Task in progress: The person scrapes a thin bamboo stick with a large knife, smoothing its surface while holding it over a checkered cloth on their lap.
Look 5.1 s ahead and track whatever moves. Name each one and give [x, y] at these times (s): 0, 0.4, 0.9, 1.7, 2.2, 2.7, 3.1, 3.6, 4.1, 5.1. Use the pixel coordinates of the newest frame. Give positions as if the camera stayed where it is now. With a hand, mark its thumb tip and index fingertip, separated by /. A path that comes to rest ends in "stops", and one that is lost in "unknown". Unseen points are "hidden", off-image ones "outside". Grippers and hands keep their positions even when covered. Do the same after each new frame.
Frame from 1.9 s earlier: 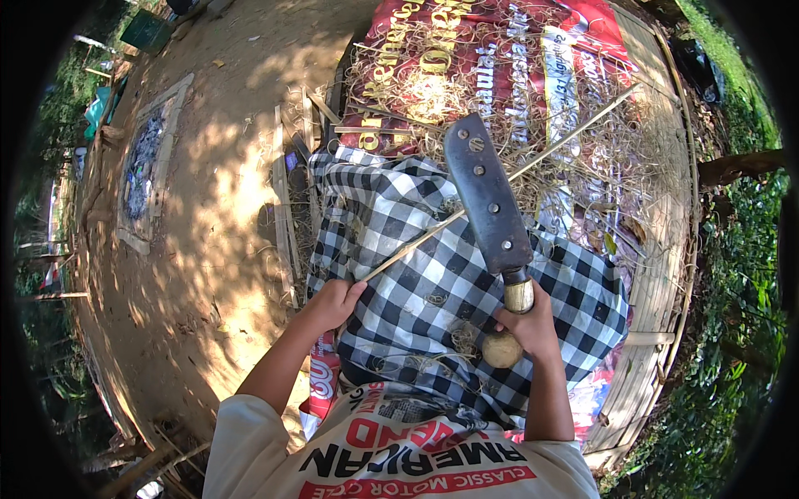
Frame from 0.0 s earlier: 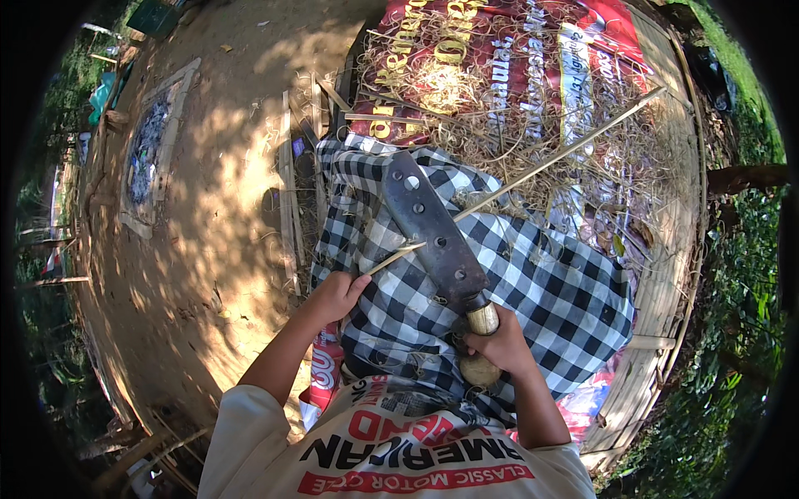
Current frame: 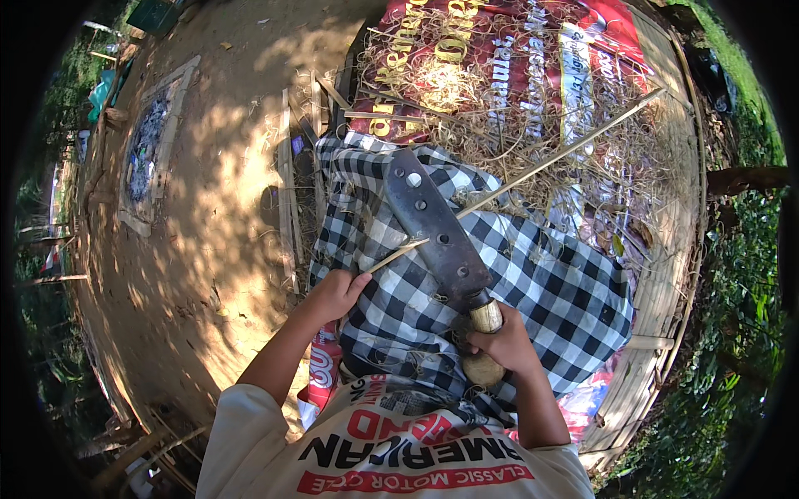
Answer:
large knife with wooden handle: [449, 252] [444, 256] [485, 235] [520, 218] [518, 220] [472, 218] [427, 237] [440, 241] [469, 240] [463, 214]
thin bamboo stick: [468, 210] [470, 206] [450, 220] [471, 210] [464, 215] [480, 193] [473, 206] [472, 206] [475, 205] [477, 191]
left hand: [369, 274]/[351, 292] [372, 272]/[352, 291] [374, 272]/[354, 290] [374, 277]/[358, 285] [371, 278]/[363, 278] [376, 270]/[360, 285] [376, 267]/[354, 287] stops
right hand: [469, 336]/[470, 319] [468, 342]/[470, 327] [484, 327]/[487, 311] [515, 322]/[524, 280] [510, 295]/[498, 268] [489, 313]/[504, 279] [470, 295]/[490, 260] [487, 281]/[511, 254] [514, 279]/[539, 251] [503, 257]/[528, 232]

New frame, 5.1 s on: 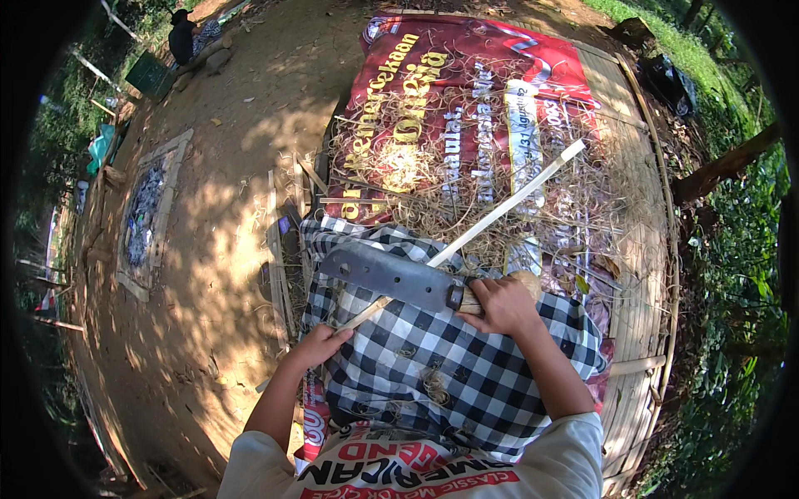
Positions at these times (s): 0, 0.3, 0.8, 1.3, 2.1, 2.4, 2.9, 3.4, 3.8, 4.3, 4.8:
large knife with wooden handle: [421, 283] [421, 284] [566, 208] [479, 232] [449, 257] [441, 266] [426, 276] [451, 260] [464, 251] [542, 197] [442, 246]
thin bamboo stick: [436, 261] [428, 257] [440, 258] [431, 243] [407, 266] [437, 241] [422, 255] [410, 270] [420, 261] [440, 249] [416, 263]
left hand: [352, 332]/[334, 353] [345, 331]/[329, 352] [345, 326]/[327, 345] [339, 326]/[322, 347] [341, 331]/[331, 332] [345, 341]/[334, 350] [345, 344]/[335, 357] [345, 344]/[336, 356] [346, 344]/[339, 356] [343, 346]/[333, 356] [341, 347]/[330, 357]
right hand: [460, 315]/[481, 290] [464, 308]/[485, 285] [570, 249]/[586, 249] [510, 276]/[529, 257] [481, 291]/[503, 264] [472, 299]/[495, 276] [464, 305]/[485, 281] [484, 288]/[507, 272] [495, 281]/[519, 266] [543, 243]/[560, 246] [474, 282]/[496, 266]

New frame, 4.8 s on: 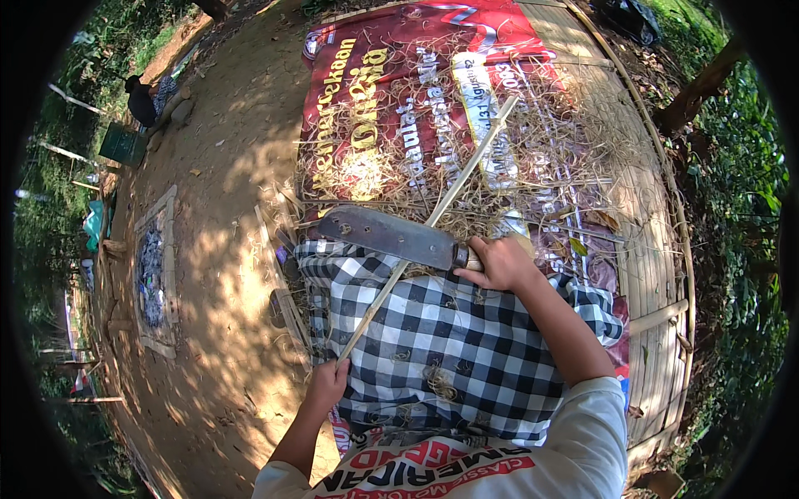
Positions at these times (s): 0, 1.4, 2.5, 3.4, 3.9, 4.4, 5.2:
large knife with wooden handle: [418, 243] [448, 217] [446, 243] [532, 201] [526, 190] [500, 215] [488, 239]
thin bamboo stick: [403, 264] [422, 240] [421, 262] [436, 268] [435, 263] [439, 264] [443, 265]
left hand: [347, 362]/[341, 373] [342, 369]/[336, 368] [342, 379]/[340, 389] [348, 373]/[344, 382] [348, 372]/[342, 381] [347, 373]/[343, 381] [351, 367]/[343, 374]
right hand: [458, 273]/[479, 250] [480, 254]/[501, 234] [482, 269]/[505, 250] [566, 233]/[588, 220] [548, 237]/[573, 216] [546, 242]/[562, 217] [542, 255]/[554, 231]

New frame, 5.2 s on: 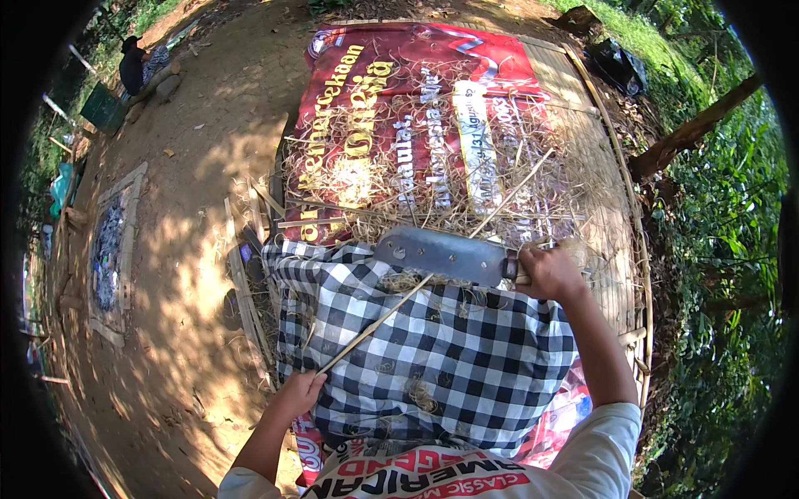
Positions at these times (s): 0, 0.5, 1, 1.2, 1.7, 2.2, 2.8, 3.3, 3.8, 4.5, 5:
large knife with wooden handle: [473, 259] [570, 218] [535, 236] [482, 260] [380, 299] [467, 229] [413, 264] [516, 203] [424, 254] [547, 198] [447, 263]
thin bamboo stick: [424, 281] [426, 270] [419, 252] [412, 249] [406, 268] [409, 280] [395, 281] [409, 274] [405, 279] [418, 289] [416, 286]
left hand: [325, 376]/[315, 383] [327, 370]/[320, 378] [323, 361]/[318, 382] [323, 359]/[319, 380] [329, 365]/[320, 378] [330, 366]/[321, 378] [326, 367]/[318, 380] [328, 363]/[318, 376] [325, 368]/[317, 378] [328, 364]/[317, 374] [328, 371]/[315, 377]
right hand: [523, 279]/[535, 258] [575, 278]/[582, 277] [511, 280]/[512, 289] [471, 306]/[476, 316] [407, 339]/[439, 320] [482, 276]/[509, 271] [445, 299]/[471, 281] [526, 247]/[547, 250] [458, 286]/[485, 273] [562, 238]/[582, 239] [475, 300]/[500, 287]

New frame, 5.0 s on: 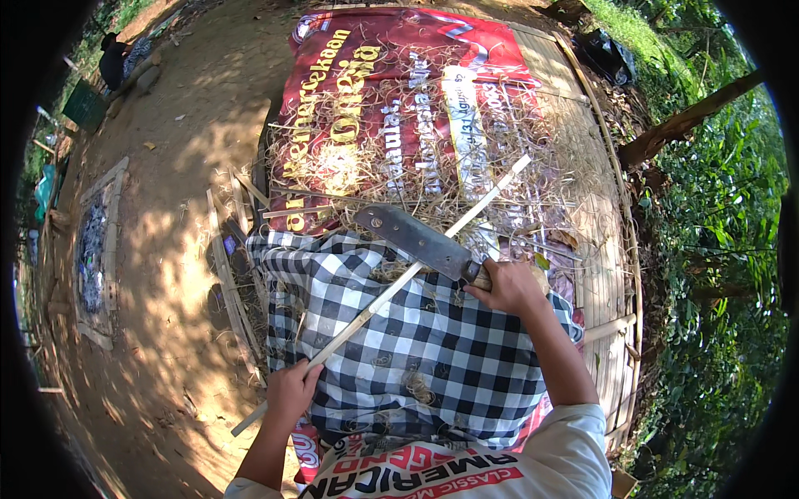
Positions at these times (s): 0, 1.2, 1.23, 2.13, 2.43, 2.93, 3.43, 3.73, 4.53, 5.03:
large knife with wooden handle: [438, 251] [389, 285] [393, 283] [456, 219] [455, 218] [416, 245] [413, 246] [470, 203] [437, 238] [443, 255]
thin bamboo stick: [407, 274] [379, 290] [380, 290] [394, 276] [395, 273] [392, 277] [395, 281] [402, 282] stops
left hand: [321, 367]/[307, 374] [325, 374]/[317, 389] [325, 374]/[317, 389] [324, 371]/[315, 387] [326, 372]/[317, 387] [323, 376]/[314, 389] stops
right hand: [468, 288]/[492, 274] [427, 312]/[448, 289] [429, 311]/[450, 287] [486, 249]/[507, 238] [485, 247]/[508, 235] [454, 270]/[478, 251] [452, 272]/[477, 253] [495, 238]/[520, 232] [478, 268]/[503, 253] [491, 275]/[515, 256]

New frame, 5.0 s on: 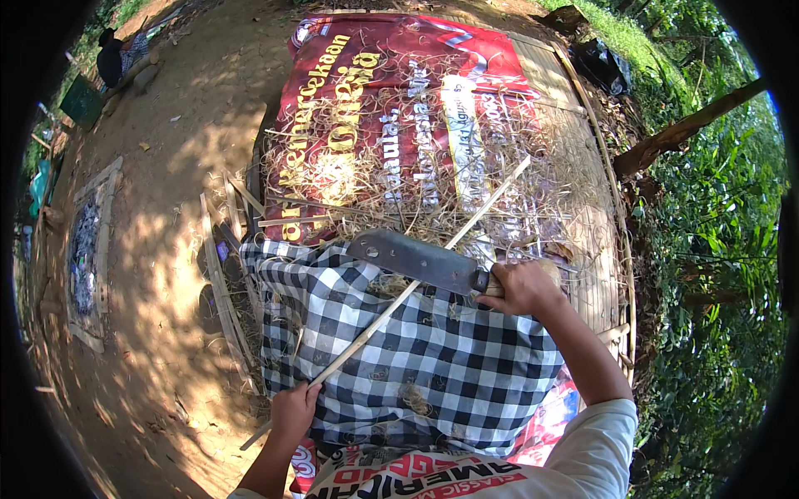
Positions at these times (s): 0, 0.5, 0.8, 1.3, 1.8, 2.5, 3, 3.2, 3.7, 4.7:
large knife with wooden handle: [443, 268] [580, 218] [504, 211] [392, 298] [398, 311] [513, 221] [466, 244] [569, 182] [536, 221] [411, 285]
thin bamboo stick: [407, 292] [418, 283] [411, 287] [412, 287] [414, 292] [415, 293] [412, 288] [418, 285] [403, 264] [412, 279]
right hand: [491, 289]/[515, 270] [573, 246]/[573, 266] [512, 276]/[524, 280] [429, 336]/[458, 318] [437, 345]/[465, 325] [526, 265]/[546, 266] [498, 277]/[518, 264] [569, 225]/[581, 238] [534, 287]/[543, 290] [446, 332]/[465, 304]

